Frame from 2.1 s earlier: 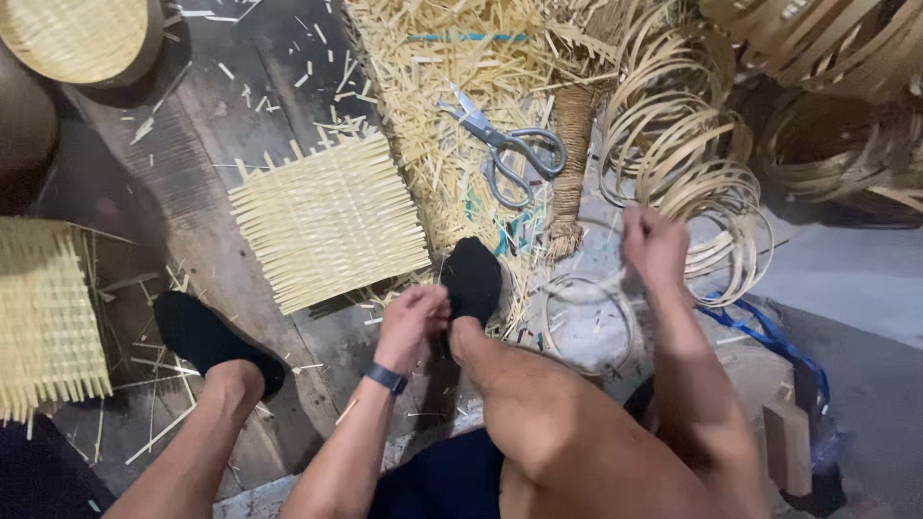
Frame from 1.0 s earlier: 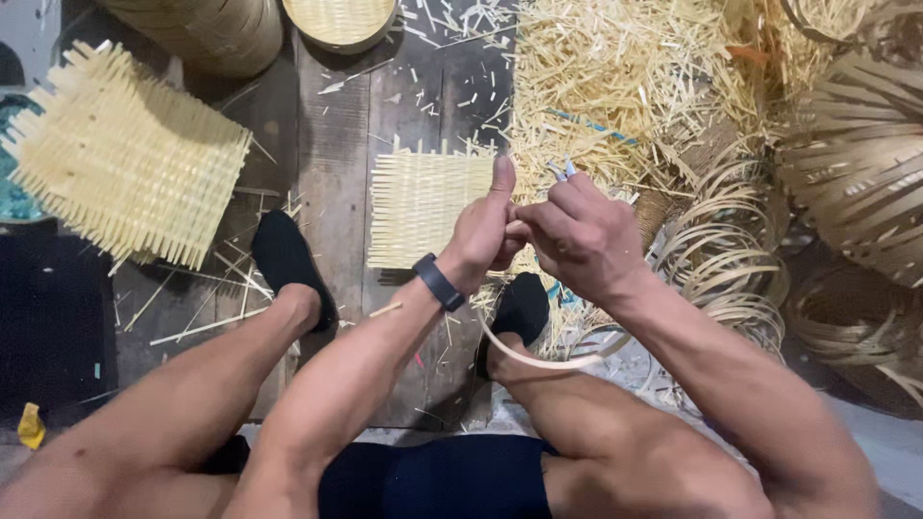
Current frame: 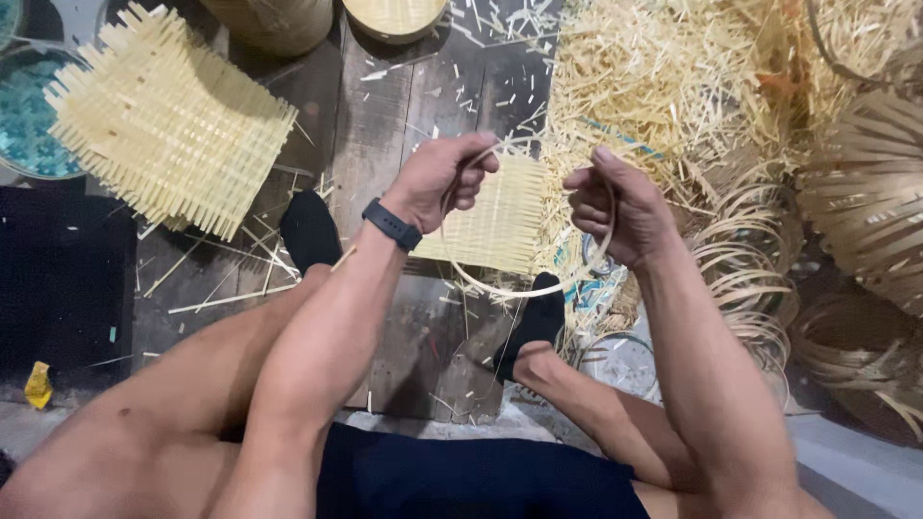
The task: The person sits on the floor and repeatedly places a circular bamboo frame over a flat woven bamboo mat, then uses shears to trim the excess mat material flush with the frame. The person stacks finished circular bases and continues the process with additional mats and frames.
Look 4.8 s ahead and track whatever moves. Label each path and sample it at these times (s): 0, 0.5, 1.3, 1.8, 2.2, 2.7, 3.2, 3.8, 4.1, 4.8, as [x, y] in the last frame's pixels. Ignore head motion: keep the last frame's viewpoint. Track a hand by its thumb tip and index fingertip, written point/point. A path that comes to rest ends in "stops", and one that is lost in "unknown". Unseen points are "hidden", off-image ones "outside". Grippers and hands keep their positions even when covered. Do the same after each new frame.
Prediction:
thin bamboo hoop: [528, 216] [482, 201] [464, 212] [469, 217] [470, 213] [473, 213] [466, 209] [467, 211] [482, 191] [462, 214]
woven bamboo mat: [483, 213] [483, 213] [483, 213] [483, 213] [483, 213] [470, 197] [464, 193] [470, 200] [489, 189] [472, 204]
metal shears: [602, 223] [602, 223] [602, 223] [602, 223] [602, 223] [602, 223] [602, 223] [602, 223] [602, 223] [587, 236]
round wooden mold: hidden hidden hidden hidden hidden hidden hidden hidden [482, 218] [463, 214]
left hand: [485, 140]/[483, 168] [429, 145]/[431, 162] [416, 206]/[409, 198] [418, 208]/[410, 201] [419, 206]/[413, 200] [462, 166]/[464, 159] [459, 164]/[460, 164] [467, 170]/[463, 160] [468, 195]/[479, 182] [485, 246]/[463, 180]
right hand: [606, 149]/[577, 188] [541, 196]/[541, 194] [516, 210]/[521, 202] [517, 214]/[522, 205] [519, 214]/[522, 208] [442, 262]/[444, 206] [468, 190]/[473, 167] [541, 139]/[532, 146] [651, 199]/[656, 202] [573, 265]/[595, 257]

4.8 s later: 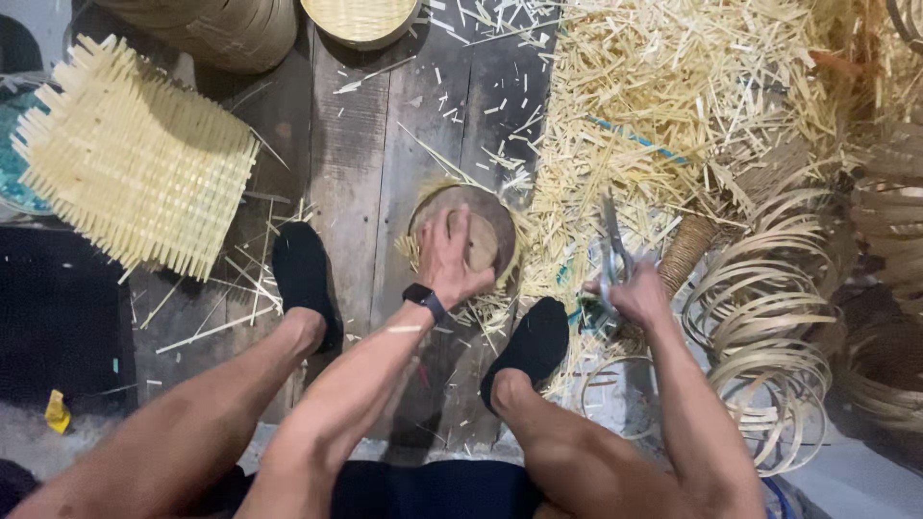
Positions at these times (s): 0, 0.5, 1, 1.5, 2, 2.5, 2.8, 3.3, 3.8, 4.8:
thin bamboo hoop: [463, 238] [470, 246] [469, 246] [479, 248] [476, 248] [465, 247] [471, 250] [468, 248] [473, 252] [477, 255]
metal shears: [614, 252] [550, 242] [542, 231] [548, 228] [563, 236] [558, 238] [553, 239] [560, 238] [566, 233] [621, 207]
round wooden mold: [464, 238] [471, 246] [471, 247] [480, 248] [478, 248] [467, 247] [472, 250] [469, 248] [474, 253] [477, 258]
left hand: [490, 271]/[463, 202] [491, 284]/[466, 214] [478, 286]/[482, 217] [487, 279]/[476, 214] [486, 284]/[491, 217] [495, 274]/[461, 210] [486, 288]/[482, 218] [491, 286]/[474, 213] [474, 298]/[500, 235] [469, 214]/[457, 201]
right hand: [597, 283]/[625, 273] [551, 266]/[584, 246] [555, 249]/[580, 235] [556, 256]/[585, 238] [566, 256]/[591, 242] [567, 254]/[587, 239] [563, 254]/[584, 239] [567, 254]/[586, 240] [559, 255]/[584, 236] [592, 247]/[619, 226]

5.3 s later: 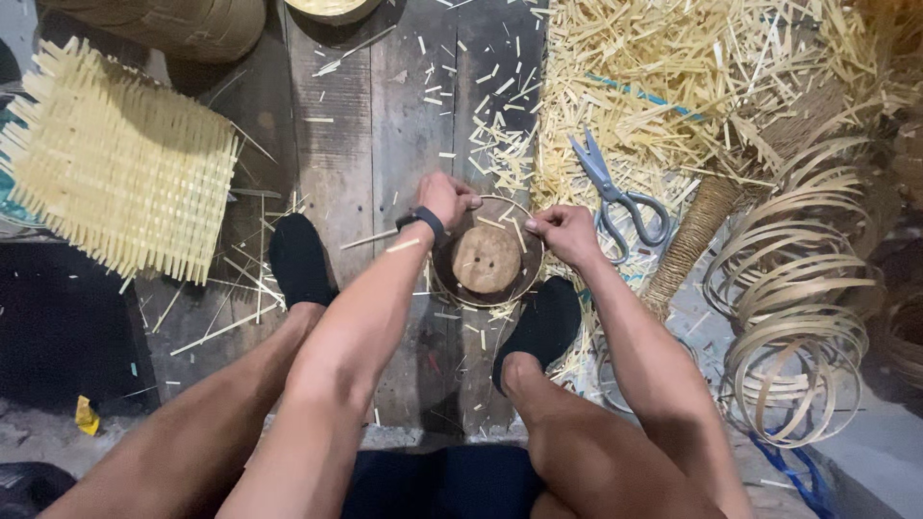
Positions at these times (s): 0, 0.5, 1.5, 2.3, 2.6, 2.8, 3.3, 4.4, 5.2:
thin bamboo hoop: [487, 251] [489, 255] [494, 245] [423, 213] [433, 158] outside outside outside outside
woven bamboo mat: hidden hidden [490, 248] [421, 215] [430, 158] outside outside outside outside
round wooden mold: [487, 255] [492, 255] [516, 252] [624, 239] [618, 236] [615, 239] [612, 237] [458, 217] hidden
woven bamboo mat: [120, 161] [120, 161] [120, 161] [120, 161] [120, 161] [120, 161] [120, 161] [120, 161] [467, 219]
left hand: [477, 200]/[471, 195] [452, 227]/[445, 225] [489, 256]/[485, 224] [474, 237]/[453, 204] [422, 225]/[444, 206] [370, 105]/[386, 83] [325, 20]/outside [379, 195]/[365, 165] [439, 288]/[446, 270]
right hand: [529, 225]/[534, 224] [542, 256]/[543, 257] [503, 256]/[540, 213] [596, 237]/[658, 205] [591, 239]/[647, 204] [589, 242]/[639, 204] [584, 253]/[629, 211] [506, 229]/[503, 229] [527, 233]/[519, 226]

